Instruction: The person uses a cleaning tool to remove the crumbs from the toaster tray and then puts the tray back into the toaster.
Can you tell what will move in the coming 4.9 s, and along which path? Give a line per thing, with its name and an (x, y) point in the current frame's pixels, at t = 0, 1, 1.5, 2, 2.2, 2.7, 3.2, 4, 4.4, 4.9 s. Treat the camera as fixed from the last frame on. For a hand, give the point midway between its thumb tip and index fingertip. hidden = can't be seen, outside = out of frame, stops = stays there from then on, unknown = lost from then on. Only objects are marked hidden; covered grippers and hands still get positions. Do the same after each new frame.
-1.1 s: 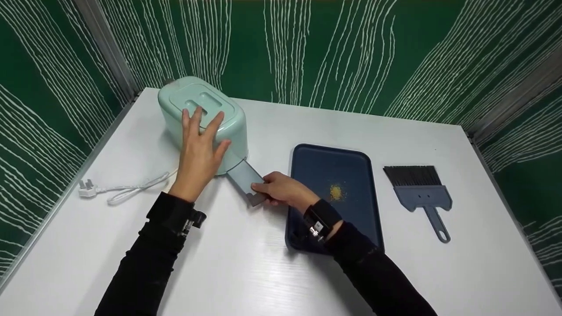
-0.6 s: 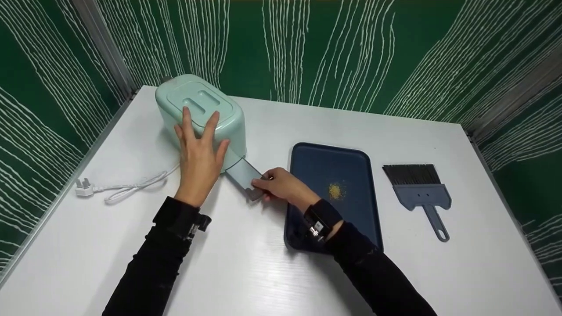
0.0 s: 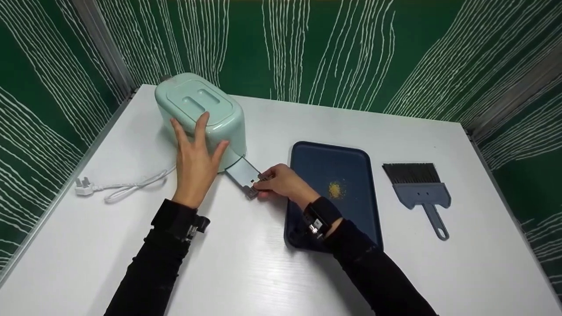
gray metal crumb tray: (244, 176) (244, 173) (241, 171) (240, 168) (238, 168) (238, 166) (236, 164) stops
right hand: (268, 182) (264, 181) (262, 181) (257, 176) (255, 174) (252, 171) (248, 169) stops

